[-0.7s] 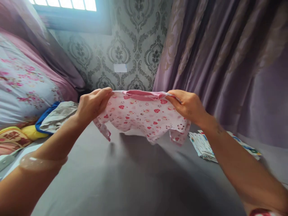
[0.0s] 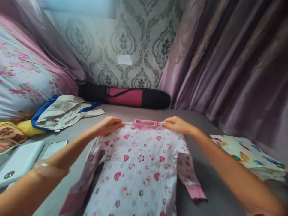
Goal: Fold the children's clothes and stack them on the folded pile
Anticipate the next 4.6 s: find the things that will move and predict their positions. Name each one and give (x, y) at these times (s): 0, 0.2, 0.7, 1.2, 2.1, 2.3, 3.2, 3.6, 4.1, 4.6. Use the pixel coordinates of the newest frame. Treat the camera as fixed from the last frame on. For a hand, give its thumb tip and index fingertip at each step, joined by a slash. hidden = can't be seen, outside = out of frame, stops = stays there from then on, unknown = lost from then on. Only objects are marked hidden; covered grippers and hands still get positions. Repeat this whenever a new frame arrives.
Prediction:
pink patterned long-sleeve child's shirt: (139, 168) (139, 170) (135, 150) (135, 150) (134, 142) (134, 140) (135, 141) (134, 141) (137, 146) (138, 144)
left hand: (123, 123)/(121, 127) (127, 128)/(124, 132) (126, 119)/(123, 121) (132, 118)/(131, 119) (156, 126)/(158, 127) (158, 127)/(159, 126) (160, 132)/(161, 125) (163, 133)/(160, 125) (155, 130)/(154, 123) (98, 140)/(90, 144)
right hand: (162, 124)/(162, 128) (156, 130)/(157, 132) (151, 122)/(153, 123) (145, 121)/(146, 121) (178, 143)/(182, 144) (185, 127)/(189, 128) (161, 127)/(160, 124) (169, 130)/(169, 126) (179, 133)/(179, 130) (145, 124)/(147, 121)

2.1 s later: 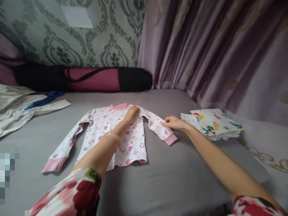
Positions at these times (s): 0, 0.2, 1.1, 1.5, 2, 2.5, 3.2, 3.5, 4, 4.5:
pink patterned long-sleeve child's shirt: (115, 132) (116, 130) (117, 130) (116, 131) (121, 135) (122, 132) (118, 132) (119, 132) (122, 132) (123, 133)
left hand: (139, 110)/(141, 111) (141, 111)/(142, 110) (144, 116)/(144, 108) (146, 116)/(143, 109) (137, 115)/(136, 108) (62, 141)/(53, 148) (57, 149)/(52, 151) (55, 152)/(46, 155) (23, 119)/(25, 118) (32, 120)/(31, 119)
right hand: (162, 124)/(165, 125) (168, 107)/(172, 108) (144, 110)/(143, 107) (153, 112)/(153, 108) (163, 113)/(162, 111) (126, 110)/(128, 106) (92, 114)/(93, 110) (92, 114)/(93, 110) (88, 116)/(94, 108) (88, 117)/(91, 111)

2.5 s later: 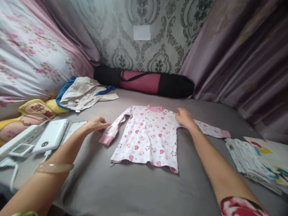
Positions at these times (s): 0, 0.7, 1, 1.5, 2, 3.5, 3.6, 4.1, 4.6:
left hand: (113, 125)/(106, 128) (110, 130)/(105, 130) (108, 132)/(103, 132) (94, 103)/(95, 102) (97, 104)/(96, 103) (180, 176)/(175, 171) (181, 177)/(175, 171) (176, 170)/(174, 173) (185, 169)/(184, 174)
right hand: (160, 114)/(162, 111) (132, 110)/(133, 107) (133, 110)/(133, 106) (129, 111)/(134, 106) (129, 112)/(131, 107) (183, 130)/(176, 128) (182, 130)/(175, 128) (181, 128)/(175, 129) (181, 127)/(177, 128)

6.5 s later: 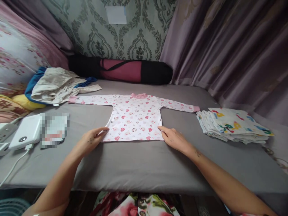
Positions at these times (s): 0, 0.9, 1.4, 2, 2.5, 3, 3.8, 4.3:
left hand: (108, 132)/(109, 130) (126, 114)/(125, 107) (133, 119)/(133, 114) (135, 143)/(137, 132) (126, 134)/(126, 136) (123, 135)/(121, 134) (133, 126)/(134, 119) (117, 125)/(119, 115)
right hand: (164, 132)/(158, 128) (145, 113)/(148, 107) (143, 115)/(146, 108) (140, 142)/(138, 131) (146, 138)/(147, 135) (158, 129)/(152, 128) (140, 125)/(139, 117) (152, 130)/(150, 121)

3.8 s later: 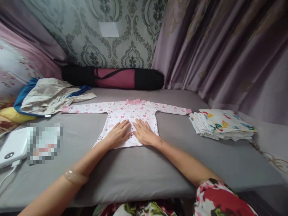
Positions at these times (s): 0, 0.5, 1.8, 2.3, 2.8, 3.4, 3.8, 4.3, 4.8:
left hand: (129, 132)/(130, 124) (113, 131)/(114, 122) (159, 110)/(155, 104) (160, 111)/(155, 102) (158, 111)/(155, 104) (147, 101)/(145, 99) (121, 95)/(124, 101) (122, 100)/(121, 102) (119, 102)/(116, 99)
right hand: (135, 131)/(134, 122) (148, 134)/(145, 125) (186, 97)/(189, 97) (172, 80)/(175, 82) (171, 77)/(174, 79) (154, 79)/(155, 81) (126, 96)/(126, 99) (150, 97)/(149, 96) (142, 103)/(148, 100)

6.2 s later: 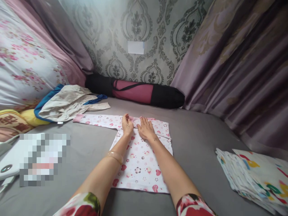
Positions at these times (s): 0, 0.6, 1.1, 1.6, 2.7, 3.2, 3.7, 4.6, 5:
left hand: (129, 120)/(128, 115) (125, 119)/(126, 115) (137, 120)/(137, 118) (137, 122)/(138, 119) (137, 122)/(138, 120) (135, 123)/(139, 119) (140, 132)/(141, 124) (156, 208)/(165, 187) (98, 122)/(100, 122)
right hand: (138, 125)/(142, 118) (130, 124)/(130, 119) (151, 124)/(156, 119) (157, 126)/(162, 121) (165, 151)/(167, 144) (158, 127)/(162, 122) (158, 144)/(159, 134) (161, 146)/(158, 139) (156, 128)/(161, 124)

